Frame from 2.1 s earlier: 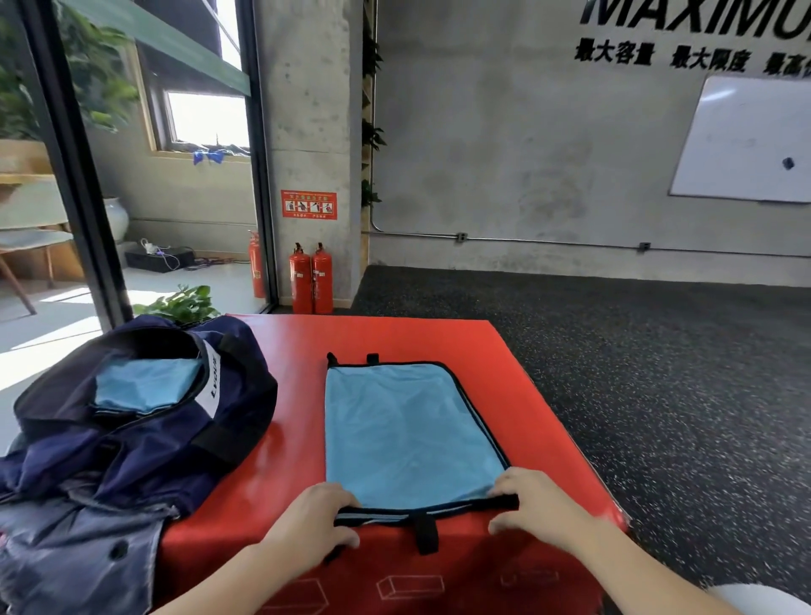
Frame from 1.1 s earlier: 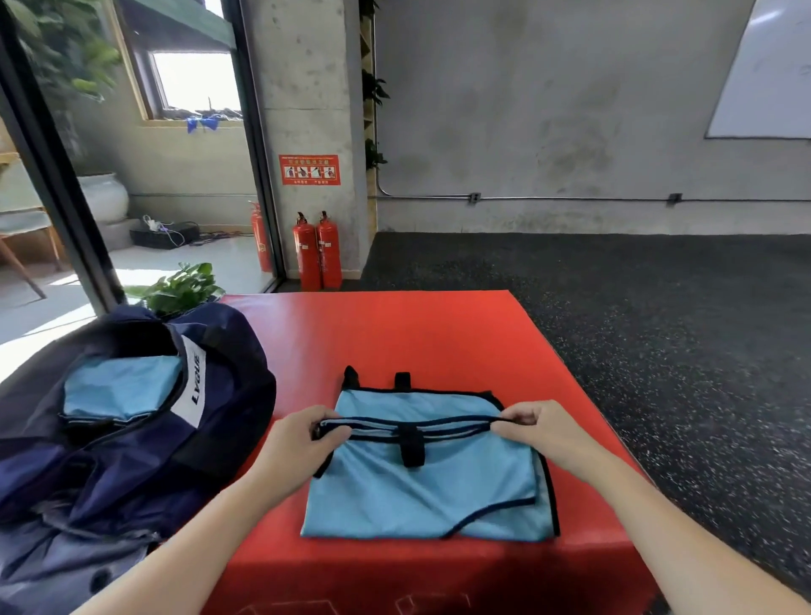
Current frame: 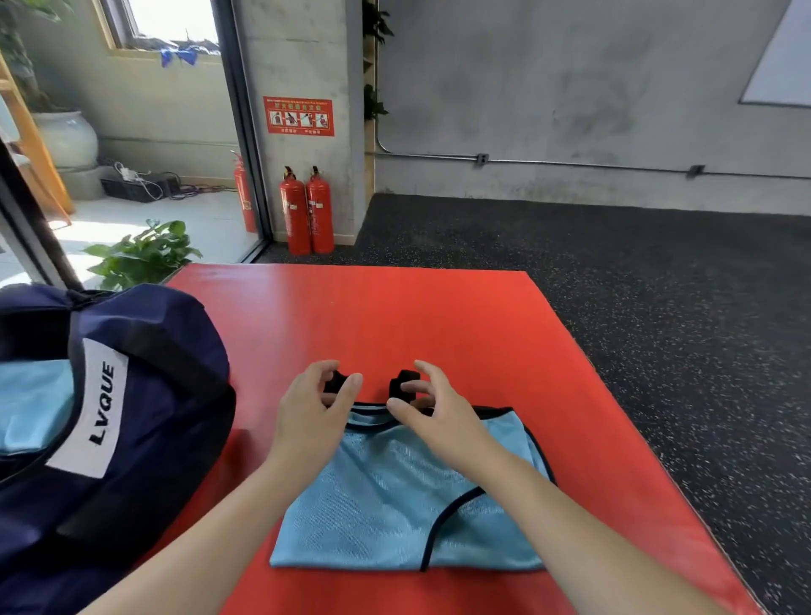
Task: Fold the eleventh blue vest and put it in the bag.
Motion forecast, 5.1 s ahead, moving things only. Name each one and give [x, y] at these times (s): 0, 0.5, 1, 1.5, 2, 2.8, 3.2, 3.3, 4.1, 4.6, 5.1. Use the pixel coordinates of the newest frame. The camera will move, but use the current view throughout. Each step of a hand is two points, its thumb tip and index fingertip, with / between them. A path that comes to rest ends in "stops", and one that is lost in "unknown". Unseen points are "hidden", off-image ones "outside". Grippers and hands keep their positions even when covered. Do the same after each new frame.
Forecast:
light blue vest with black trim: [412, 492] [426, 490] [422, 488] [428, 477] [421, 475] [442, 473] [434, 446] [434, 446] [435, 437] [431, 418] [432, 412]
left hand: [359, 376]/[342, 361] [347, 416]/[348, 422] [458, 413]/[441, 385] [426, 541]/[425, 502] outside/[406, 532] [376, 442]/[358, 467] [384, 384]/[364, 399] [387, 426]/[362, 400] [378, 419]/[389, 415] [393, 466]/[409, 468] [400, 450]/[396, 458]
right hand: [389, 399]/[412, 360] [477, 409]/[472, 410] [496, 500]/[509, 494] [526, 573]/[489, 544] [509, 541]/[501, 533] [497, 430]/[503, 436] [458, 392]/[459, 395] [456, 396]/[457, 398] [442, 450]/[467, 461] [437, 486]/[438, 470] [443, 482]/[454, 461]

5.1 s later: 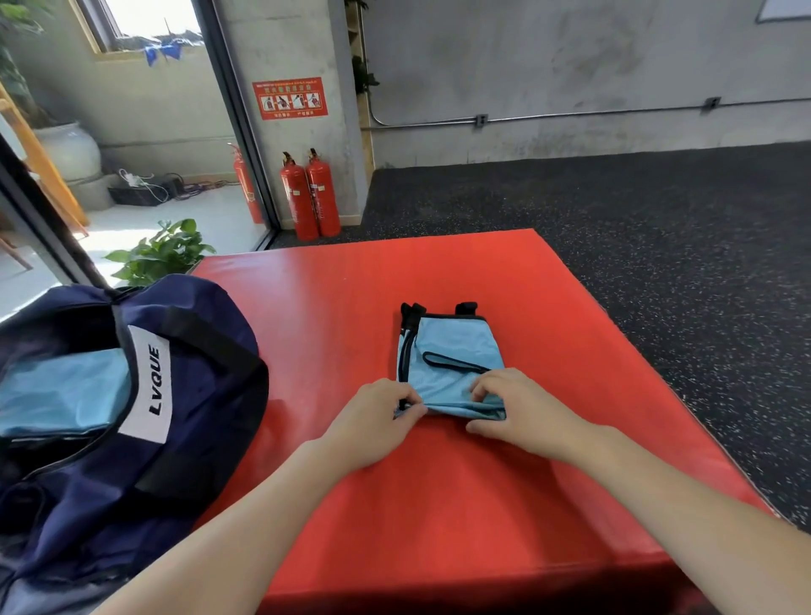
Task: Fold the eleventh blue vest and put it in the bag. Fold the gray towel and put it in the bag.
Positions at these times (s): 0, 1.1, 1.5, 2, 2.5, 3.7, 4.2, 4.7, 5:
light blue vest with black trim: [450, 365] [460, 423] [439, 416] [417, 440] [253, 384] [195, 329] [140, 328] stops
navy duffel bag: [114, 444] [114, 444] [114, 444] [114, 444] [114, 444] [114, 444] [11, 494] [154, 417] [154, 417]
left hand: [423, 402]/[421, 410] [437, 403]/[442, 407] [440, 425]/[429, 436] [362, 443]/[369, 436] [109, 457]/[94, 410] [67, 316]/[60, 329] [118, 334]/[125, 316] outside/[787, 473] outside
right hand: [466, 427]/[475, 408] [472, 375]/[496, 368] [448, 423]/[474, 420] [413, 451]/[408, 430] [205, 422]/[215, 403] [124, 319]/[155, 308] [171, 366]/[174, 342] [790, 507]/[776, 508] outside

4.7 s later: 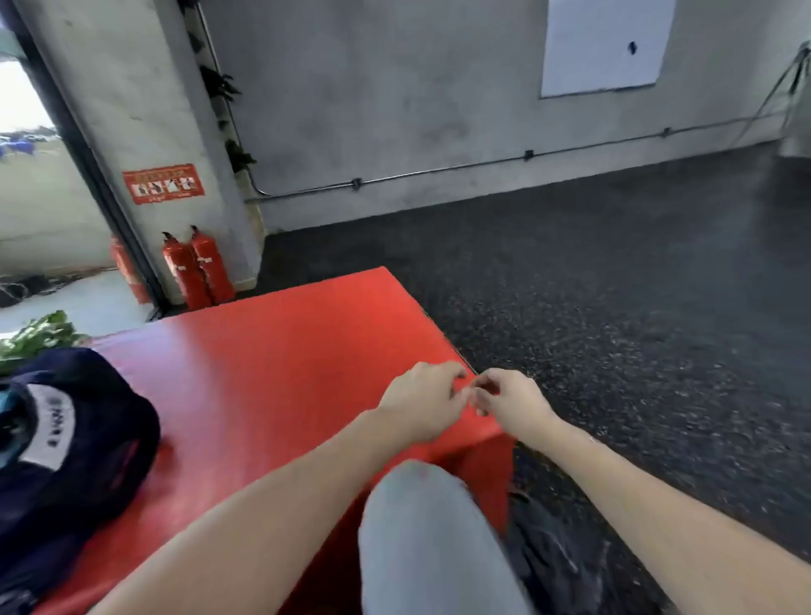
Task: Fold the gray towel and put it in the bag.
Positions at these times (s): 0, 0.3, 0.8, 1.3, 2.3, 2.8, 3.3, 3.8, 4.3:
gray towel: [558, 558] [558, 558] [558, 558] [551, 543] [569, 332] [388, 230] [250, 252] [283, 334] [312, 375]
left hand: [470, 389]/[467, 377] [568, 496]/[554, 494] [541, 549]/[531, 541] [543, 554]/[535, 545] [532, 137]/[522, 142] outside outside [123, 199]/[122, 200] [210, 294]/[212, 292]
right hand: [479, 397]/[472, 399] [584, 492]/[579, 498] [577, 559]/[575, 559] [571, 548]/[572, 553] [534, 126]/[538, 111] outside [317, 125]/[332, 132] [332, 216]/[335, 210] [333, 275]/[330, 274]

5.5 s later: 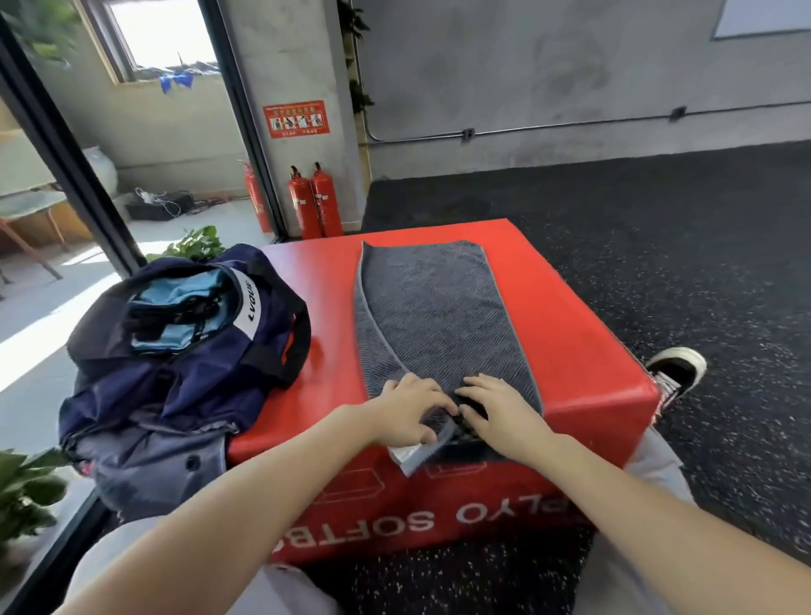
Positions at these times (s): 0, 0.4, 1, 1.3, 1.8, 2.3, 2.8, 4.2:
gray towel: [437, 342] [448, 349] [459, 338] [470, 342] [437, 355] [429, 346] [421, 349] [447, 190]
left hand: [434, 437]/[457, 413] [422, 381]/[429, 381] [327, 266]/[338, 265] [295, 225]/[305, 226] [324, 267]/[336, 264] [350, 308]/[356, 304] [347, 295]/[337, 298] [313, 66]/[307, 77]
right hand: [462, 404]/[456, 386] [425, 424]/[442, 423] [558, 357]/[568, 359] [612, 283]/[625, 298] [511, 265]/[510, 267] [482, 295]/[481, 293] [458, 287]/[459, 281] [576, 67]/[592, 65]

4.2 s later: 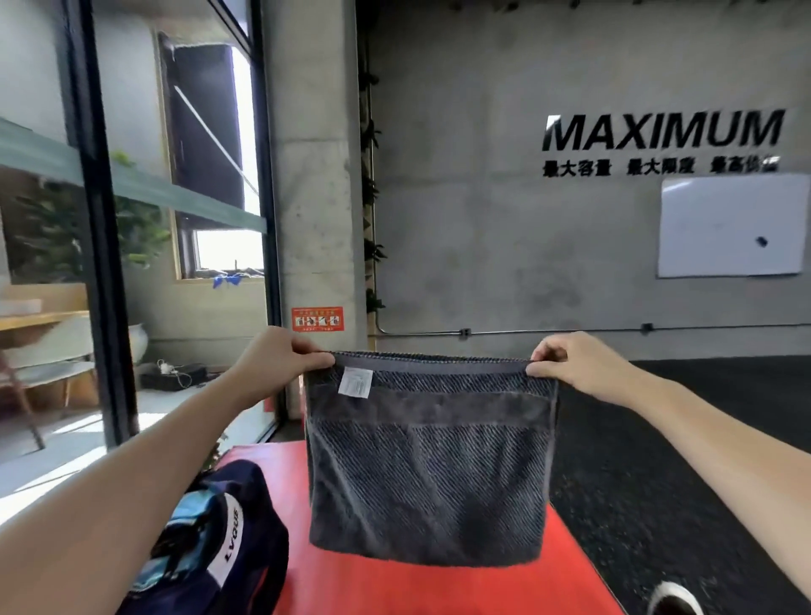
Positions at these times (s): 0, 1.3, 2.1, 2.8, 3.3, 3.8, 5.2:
gray towel: [428, 459] [428, 593] [455, 560] [429, 570] [432, 567] outside [345, 581]
left hand: [333, 361]/[328, 367] [320, 605]/[335, 596] [354, 571]/[360, 534] outside outside [400, 564]/[399, 582] [320, 559]/[329, 548]
right hand: [525, 371]/[536, 371] [526, 600]/[515, 589] outside outside [487, 610]/[487, 602] [464, 557]/[468, 574] [372, 580]/[377, 549]

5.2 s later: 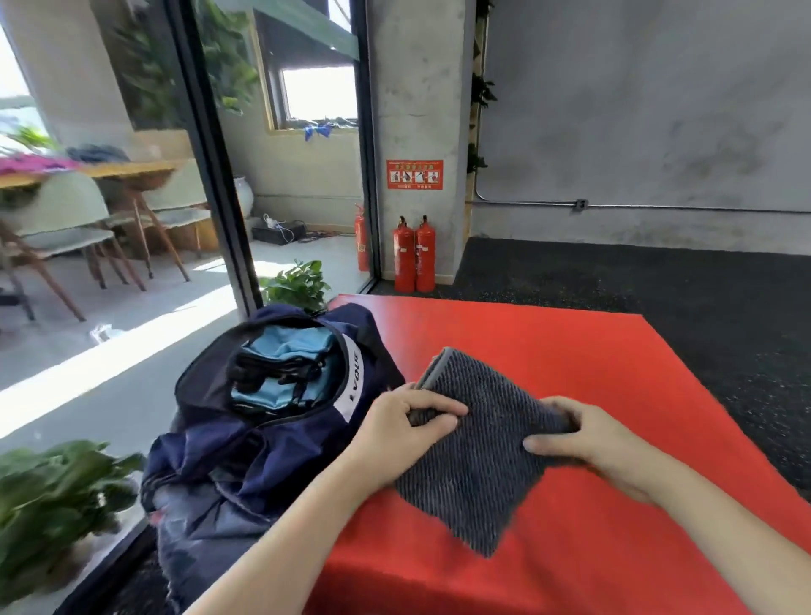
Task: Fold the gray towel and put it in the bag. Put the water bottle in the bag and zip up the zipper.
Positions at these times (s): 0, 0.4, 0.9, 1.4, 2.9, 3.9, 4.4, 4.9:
gray towel: [479, 446] [275, 365] [289, 360] [272, 366] [586, 367] hidden hidden hidden
navy duffel bag: [266, 431] [266, 431] [266, 431] [275, 437] [491, 430] [467, 426] stops
left hand: [454, 421]/[468, 412] [249, 358]/[245, 323] [268, 357]/[250, 319] [215, 347]/[215, 370] [563, 367]/[546, 324] outside outside outside
right hand: [523, 457]/[516, 421] [302, 346]/[308, 339] [311, 345]/[330, 345] [322, 344]/[344, 359] [656, 376]/[648, 358] outside outside outside

